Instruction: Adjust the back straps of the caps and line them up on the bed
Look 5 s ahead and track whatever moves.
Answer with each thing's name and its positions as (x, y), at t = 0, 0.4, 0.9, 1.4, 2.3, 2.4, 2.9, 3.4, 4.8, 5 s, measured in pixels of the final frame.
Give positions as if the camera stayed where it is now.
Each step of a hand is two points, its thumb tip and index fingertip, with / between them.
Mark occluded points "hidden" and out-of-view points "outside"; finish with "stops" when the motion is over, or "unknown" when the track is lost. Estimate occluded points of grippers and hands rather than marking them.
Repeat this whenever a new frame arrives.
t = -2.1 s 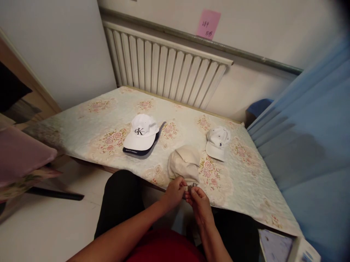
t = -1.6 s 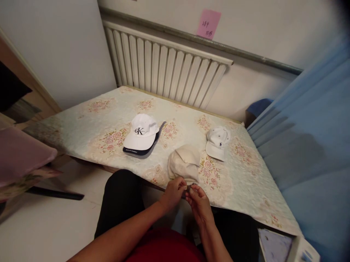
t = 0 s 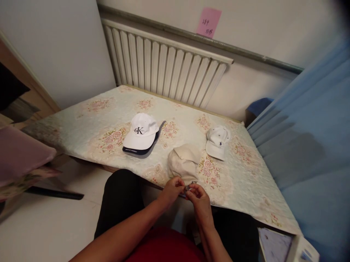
left hand: (184, 189)/(183, 186) (186, 188)/(183, 186) (186, 190)/(185, 188) (186, 190)/(185, 189) (185, 190)/(186, 189) (185, 191)/(186, 190) (187, 191)/(186, 189) (183, 191)/(185, 190) (186, 194)/(189, 191) (185, 194)/(189, 192)
right hand: (186, 191)/(189, 186) (191, 189)/(189, 187) (191, 187)/(189, 189) (190, 188)/(190, 191) stops

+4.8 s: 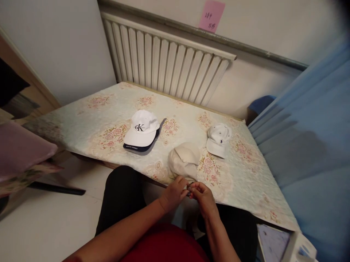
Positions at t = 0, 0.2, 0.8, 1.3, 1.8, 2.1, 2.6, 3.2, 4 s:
left hand: (186, 190)/(189, 188) (185, 191)/(189, 188) (185, 191)/(187, 188) (184, 190)/(185, 186) (187, 187)/(187, 187) (190, 180)/(188, 180) (188, 176)/(184, 178) (192, 178)/(191, 180) (192, 173)/(191, 174)
right hand: (191, 188)/(191, 187) (190, 189)/(190, 189) (192, 188)/(193, 192) (188, 186)/(188, 190) (190, 183)/(191, 187) (191, 183)/(189, 187) (195, 182)/(193, 187) stops

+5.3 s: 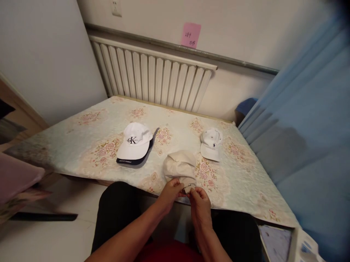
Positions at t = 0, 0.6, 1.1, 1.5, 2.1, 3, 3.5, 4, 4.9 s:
left hand: (186, 184)/(185, 187) (187, 191)/(186, 188) (188, 191)/(188, 186) (188, 190)/(188, 185) (183, 188)/(178, 183) (186, 194)/(187, 189) (186, 194)/(184, 193) (186, 189)/(182, 191) (186, 185)/(181, 188)
right hand: (191, 188)/(194, 191) (191, 189)/(194, 192) (192, 189)/(195, 192) (192, 189)/(195, 192) (191, 189)/(195, 187) (189, 191)/(193, 186) (188, 194)/(191, 190) (189, 192)/(193, 187) (189, 187)/(191, 177)

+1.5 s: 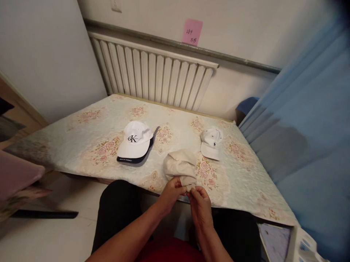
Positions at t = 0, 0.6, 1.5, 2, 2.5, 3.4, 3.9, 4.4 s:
left hand: (189, 189)/(189, 184) (184, 187)/(179, 181) (186, 193)/(188, 187) (187, 192)/(184, 192) (187, 187)/(182, 190) (187, 183)/(182, 187) (187, 185)/(185, 186) (187, 185)/(186, 184)
right hand: (193, 188)/(195, 191) (192, 188)/(196, 186) (190, 190)/(194, 185) (189, 192)/(192, 188) (190, 190)/(194, 185) (190, 185)/(192, 176) (187, 188)/(185, 177) (187, 188)/(184, 177)

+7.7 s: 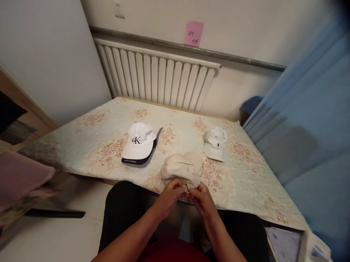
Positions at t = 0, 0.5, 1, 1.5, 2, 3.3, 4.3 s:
right hand: (190, 189)/(188, 182) (187, 190)/(186, 183) (185, 190)/(185, 184) (185, 190)/(185, 183) (184, 191)/(184, 184) stops

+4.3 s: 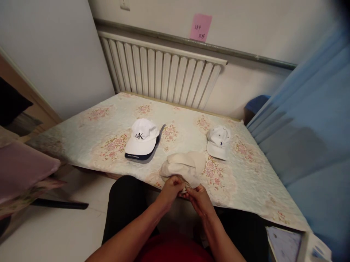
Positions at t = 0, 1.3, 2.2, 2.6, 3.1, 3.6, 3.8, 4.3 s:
beige baseball cap: (183, 167) (183, 168) (192, 167) (192, 165) (191, 166) (188, 166) stops
left hand: (187, 184)/(182, 186) (183, 187)/(181, 185) (173, 172)/(176, 171) (177, 170)/(181, 170) (171, 170)/(176, 169) (168, 167)/(174, 166) (178, 176)/(182, 169) (188, 175)/(189, 164)
right hand: (186, 189)/(186, 182) (186, 186)/(188, 178) (201, 183)/(205, 175) (205, 180)/(206, 173) (204, 180)/(206, 176) (204, 178)/(204, 173) (202, 177)/(203, 172) (196, 178)/(195, 172)

